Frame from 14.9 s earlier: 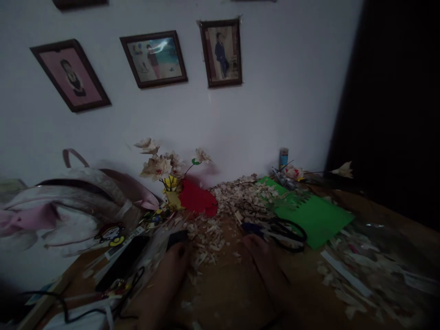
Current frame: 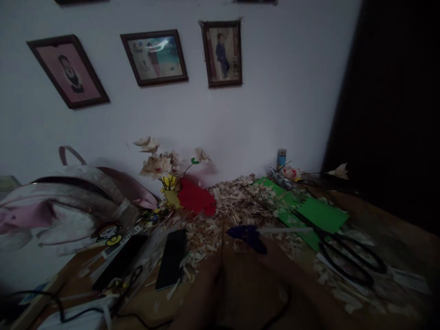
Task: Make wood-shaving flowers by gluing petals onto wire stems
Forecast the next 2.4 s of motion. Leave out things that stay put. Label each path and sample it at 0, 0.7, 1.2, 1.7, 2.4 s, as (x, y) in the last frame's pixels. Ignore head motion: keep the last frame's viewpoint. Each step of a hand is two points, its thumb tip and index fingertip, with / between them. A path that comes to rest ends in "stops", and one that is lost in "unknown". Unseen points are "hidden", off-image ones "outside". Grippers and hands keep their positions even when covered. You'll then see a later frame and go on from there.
thin dark wire stem: (222, 252) (221, 255) (228, 255) (244, 258) (244, 262)
left hand: (226, 271)/(231, 269) (220, 258)/(217, 262) (226, 267)/(222, 269) (240, 286)/(238, 287) (242, 291)/(240, 290)

